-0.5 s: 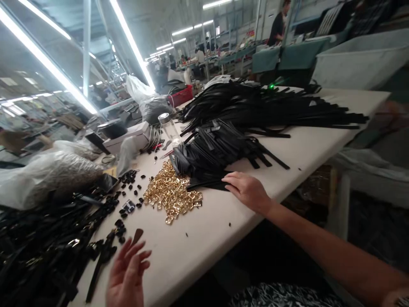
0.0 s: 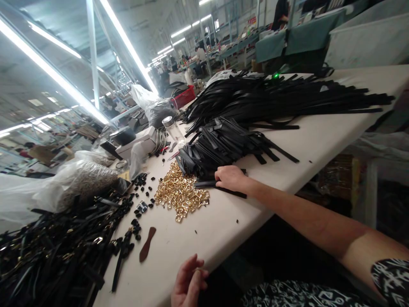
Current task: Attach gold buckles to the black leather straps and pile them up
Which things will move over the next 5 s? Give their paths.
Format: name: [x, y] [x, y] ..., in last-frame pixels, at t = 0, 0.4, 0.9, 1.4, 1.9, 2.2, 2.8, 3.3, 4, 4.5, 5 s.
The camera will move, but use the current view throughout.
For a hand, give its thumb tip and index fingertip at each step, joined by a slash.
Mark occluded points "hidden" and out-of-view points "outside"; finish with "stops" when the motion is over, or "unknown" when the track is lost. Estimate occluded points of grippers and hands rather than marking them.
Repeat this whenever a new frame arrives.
black leather strap: hidden [205, 194] [207, 217] [213, 246] [216, 254] [224, 231] [250, 259] [240, 257] [232, 244] [227, 250] [230, 247]
black leather strap: hidden [201, 199] [219, 202] stops
black leather strap: hidden [208, 192] [227, 204] stops
left hand: [199, 268]/[195, 257] [198, 253]/[192, 240] [195, 227]/[189, 220] [202, 237]/[196, 233] [206, 247]/[198, 234] [210, 248]/[208, 237] [237, 259]/[232, 256] [223, 253]/[217, 236] [224, 280]/[227, 281] [213, 253]/[218, 262] [194, 246]/[198, 253]
right hand: [217, 182]/[218, 181] [218, 192]/[219, 194] [221, 213]/[223, 215] [220, 251]/[212, 238] [222, 253]/[221, 257] [227, 252]/[232, 252] [244, 264]/[236, 245] [234, 263]/[233, 257] [232, 249]/[233, 250] [224, 255]/[220, 251] [225, 248]/[225, 251]

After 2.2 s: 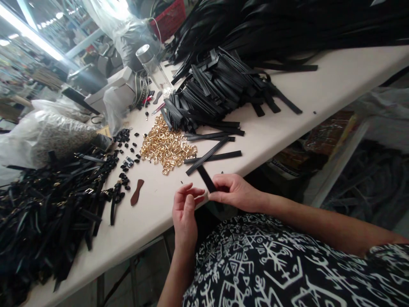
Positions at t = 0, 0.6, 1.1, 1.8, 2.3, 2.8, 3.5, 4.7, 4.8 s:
black leather strap: [208, 181] [229, 202] [221, 200] [215, 191] [210, 196] [212, 193] hidden [208, 190] [209, 191]
small black keeper loop: hidden hidden hidden hidden hidden hidden [118, 179] [193, 191] [195, 192]
left hand: [193, 194]/[193, 186] [218, 202]/[214, 200] [205, 198]/[202, 185] [204, 218]/[206, 218] [196, 198]/[200, 204] [178, 193]/[183, 198] [129, 185]/[127, 187] [195, 189]/[191, 188] [194, 190]/[191, 189]
right hand: [209, 197]/[214, 197] [223, 206]/[219, 191] [215, 205]/[215, 201] [214, 195]/[215, 195] [206, 199]/[202, 197] [208, 194]/[207, 196] unknown

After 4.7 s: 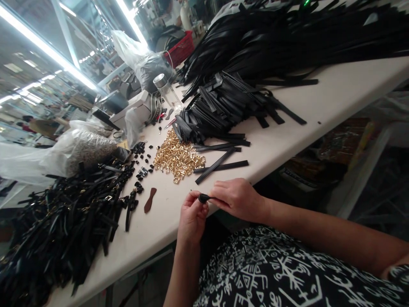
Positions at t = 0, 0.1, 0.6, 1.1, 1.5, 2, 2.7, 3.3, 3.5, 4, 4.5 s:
black leather strap: [216, 198] [217, 199] [220, 209] [211, 205] [214, 195] [216, 194] [204, 188] [207, 186] [209, 186] [210, 183] [205, 192]
small black keeper loop: [203, 199] [204, 199] [213, 211] [210, 201] [208, 193] [209, 193] [199, 186] [201, 185] [203, 184] hidden hidden
gold buckle: hidden hidden hidden hidden hidden hidden [200, 198] [201, 193] [203, 194] [200, 193] [209, 202]
left hand: [204, 197]/[200, 196] [203, 197]/[200, 197] [211, 210]/[210, 207] [205, 207]/[203, 208] [175, 182]/[172, 181] [179, 182]/[176, 180] [197, 191]/[195, 194] [200, 197]/[199, 193] [200, 195]/[201, 194] [196, 189]/[194, 192] [204, 203]/[203, 204]
right hand: [211, 196]/[217, 203] [211, 197]/[218, 203] [214, 207]/[208, 196] [212, 205]/[218, 210] [213, 194]/[219, 201] [213, 193]/[220, 201] [196, 194]/[202, 196] [200, 193]/[204, 195] [202, 194]/[206, 195] [204, 189]/[205, 191] [203, 195]/[209, 201]

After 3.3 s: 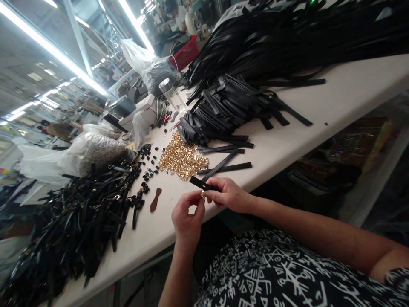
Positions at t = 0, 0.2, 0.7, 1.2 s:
gold buckle: [203, 194] [205, 195] [203, 194] [211, 203]
left hand: [202, 198]/[201, 193] [203, 196]/[204, 195] [199, 190]/[197, 193] [206, 204]/[205, 204]

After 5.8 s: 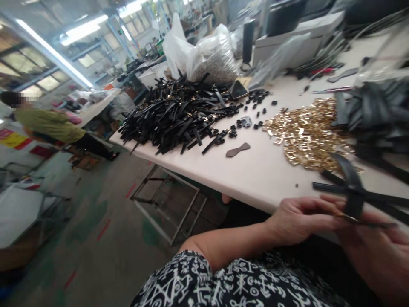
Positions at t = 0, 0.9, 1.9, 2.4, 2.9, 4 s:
black leather strap: [355, 200] [372, 196] [349, 186] [356, 192] [368, 197] [345, 199]
gold buckle: [350, 218] [371, 208] [341, 188] hidden hidden hidden
small black keeper loop: hidden hidden [241, 128] [303, 172] [359, 204] hidden
left hand: [354, 227]/[342, 220] [363, 217]/[347, 205] [240, 135]/[243, 134] [309, 170]/[299, 169] [369, 206]/[345, 196] [343, 223]/[348, 222]

